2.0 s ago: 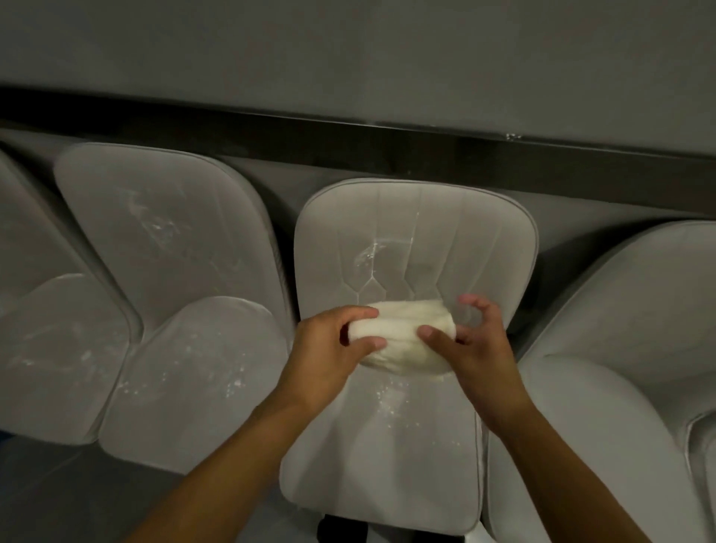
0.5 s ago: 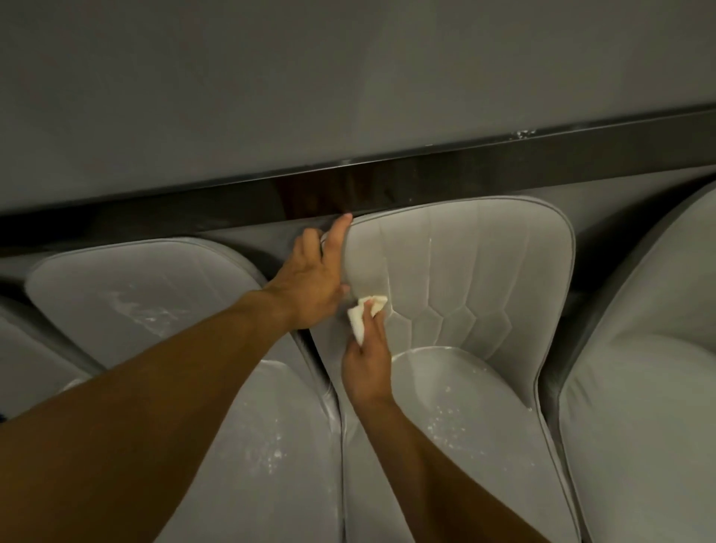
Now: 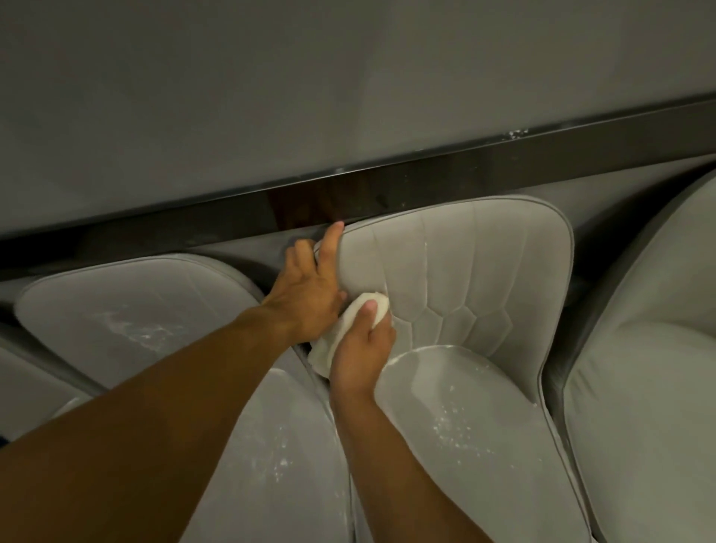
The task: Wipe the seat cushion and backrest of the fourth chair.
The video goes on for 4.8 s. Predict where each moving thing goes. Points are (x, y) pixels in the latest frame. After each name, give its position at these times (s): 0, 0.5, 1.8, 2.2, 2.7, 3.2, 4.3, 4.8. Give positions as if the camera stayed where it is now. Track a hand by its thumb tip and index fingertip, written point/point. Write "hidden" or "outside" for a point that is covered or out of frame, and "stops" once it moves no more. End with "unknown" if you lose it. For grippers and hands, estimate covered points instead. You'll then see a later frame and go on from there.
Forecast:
pale yellow cloth: (349, 325) (359, 317) (429, 261) (401, 282) (424, 268) (436, 301) (492, 299) (468, 261)
right hand: (376, 300)/(383, 292) (353, 318)/(356, 309) (435, 253)/(459, 240) (397, 288)/(406, 265) (418, 279)/(423, 266) (436, 320)/(435, 299) (494, 309)/(491, 302) (455, 266)/(461, 262)

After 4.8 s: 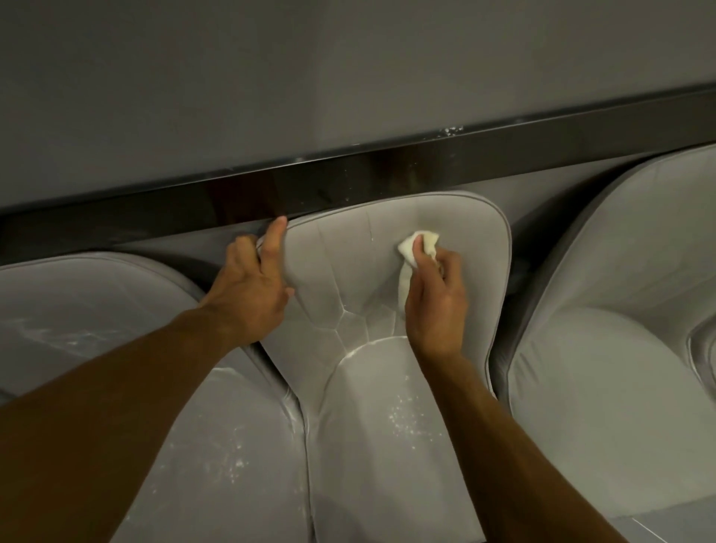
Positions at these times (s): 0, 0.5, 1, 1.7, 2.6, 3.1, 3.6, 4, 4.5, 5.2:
pale yellow cloth: (414, 255) (405, 241) (340, 281) (334, 289) (333, 334) (338, 292) (308, 316) (308, 324) (315, 329) (346, 304)
left hand: (295, 292)/(273, 215) (294, 294)/(278, 214) (296, 293)/(277, 215) (298, 293)/(280, 219) (290, 301)/(281, 216) (292, 296)/(286, 219) (284, 295)/(276, 212) (281, 298)/(292, 235) (319, 287)/(360, 270) (337, 283)/(369, 258)
right hand: (401, 261)/(408, 257) (390, 251)/(400, 234) (341, 302)/(341, 272) (329, 304)/(323, 284) (338, 338)/(339, 317) (342, 286)/(354, 266) (318, 313)/(338, 300) (324, 314)/(341, 301) (346, 323)/(357, 316) (362, 305)/(377, 294)

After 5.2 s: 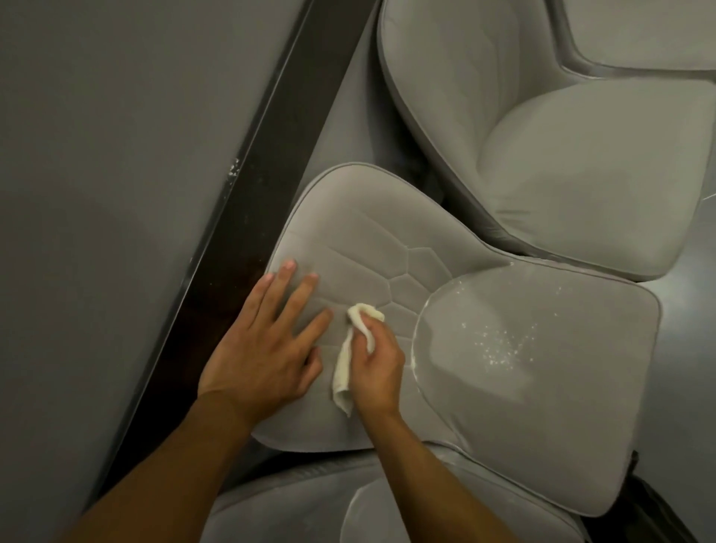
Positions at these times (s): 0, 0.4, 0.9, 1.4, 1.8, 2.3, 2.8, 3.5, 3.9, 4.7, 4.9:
pale yellow cloth: (352, 347) (332, 354) (333, 361) (362, 292) (372, 317) (377, 303) (384, 343) (381, 405) (376, 400) (370, 372) (354, 346)
right hand: (362, 332)/(361, 313) (338, 331)/(338, 308) (338, 340)/(334, 317) (374, 274)/(378, 260) (384, 297)/(384, 284) (394, 283)/(391, 276) (397, 327)/(397, 328) (390, 379)/(383, 377) (377, 385)/(381, 369) (378, 354)/(375, 336) (356, 334)/(355, 309)

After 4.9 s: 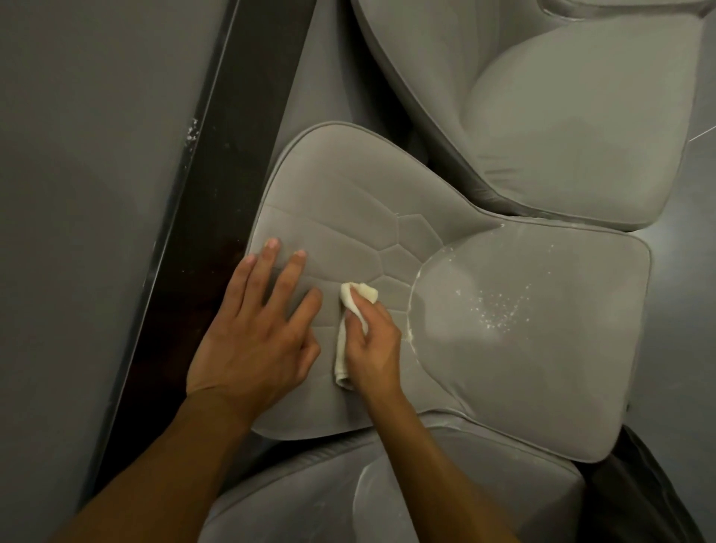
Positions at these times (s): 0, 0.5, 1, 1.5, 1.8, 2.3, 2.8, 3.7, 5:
pale yellow cloth: (351, 325) (384, 346) (390, 367) (394, 343) (381, 347) (378, 353) (398, 316) (393, 307) (408, 253)
left hand: (310, 335)/(303, 288) (308, 333)/(302, 290) (304, 332)/(302, 291) (305, 334)/(301, 291) (309, 333)/(302, 289) (322, 343)/(311, 300) (351, 301)/(346, 261) (342, 303)/(338, 262) (346, 301)/(347, 256)
right hand: (352, 312)/(349, 286) (393, 321)/(387, 323) (391, 335)/(388, 345) (395, 313)/(392, 319) (379, 332)/(374, 321) (373, 357)/(371, 328) (394, 312)/(394, 289) (401, 293)/(398, 278) (417, 252)/(423, 235)

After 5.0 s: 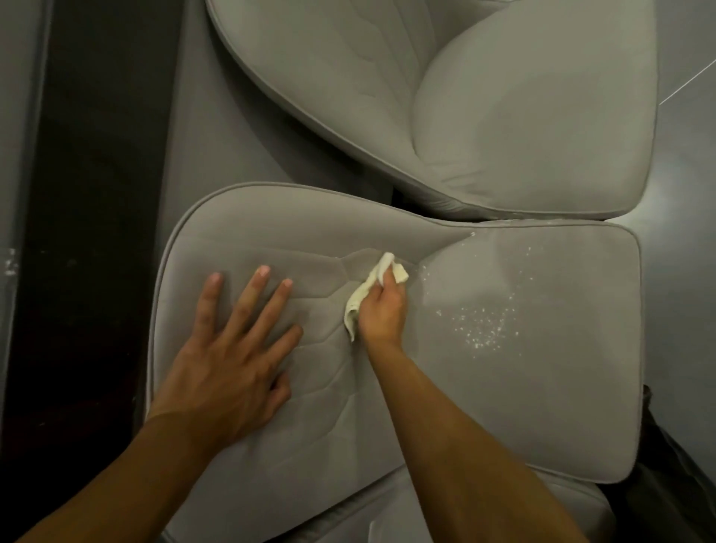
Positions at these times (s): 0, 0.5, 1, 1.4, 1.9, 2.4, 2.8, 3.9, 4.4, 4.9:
pale yellow cloth: (371, 287) (360, 279) (394, 287) (340, 312) (353, 308) (381, 390) (329, 387) (384, 409) (346, 423) (360, 445)
left hand: (291, 375)/(289, 318) (292, 376)/(286, 319) (287, 379)/(287, 324) (291, 377)/(291, 321) (301, 370)/(311, 307) (300, 373)/(310, 308) (300, 375)/(310, 307) (297, 375)/(307, 309) (298, 379)/(309, 311) (244, 492)/(235, 421)
right hand: (381, 285)/(385, 264) (362, 282)/(366, 252) (400, 280)/(400, 268) (340, 324)/(335, 292) (354, 295)/(349, 276) (383, 374)/(379, 358) (327, 372)/(320, 340) (380, 396)/(378, 376) (340, 414)/(334, 382) (352, 416)/(347, 400)

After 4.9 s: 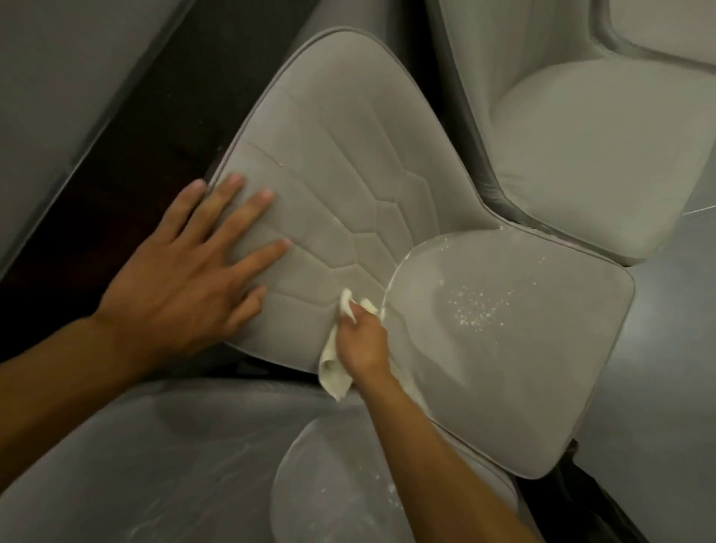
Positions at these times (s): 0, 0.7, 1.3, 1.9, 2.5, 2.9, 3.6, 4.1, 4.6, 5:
pale yellow cloth: (341, 339) (325, 302) (314, 222) (337, 265) (316, 218) (303, 197) (344, 306) (304, 261) (361, 356) (378, 252)
left hand: (264, 284)/(275, 231) (267, 275)/(275, 242) (268, 271)/(271, 238) (266, 276)/(271, 239) (265, 272)/(272, 237) (267, 271)/(272, 238) (264, 277)/(270, 242) (272, 271)/(271, 241) (261, 274)/(269, 239) (261, 275)/(272, 244)
right hand: (348, 309)/(345, 300) (326, 283)/(331, 257) (310, 223)/(318, 191) (343, 259)/(344, 236) (315, 220)/(315, 185) (293, 203)/(296, 166) (339, 311)/(337, 281) (299, 259)/(311, 230) (366, 323)/(359, 333) (390, 228)/(394, 226)

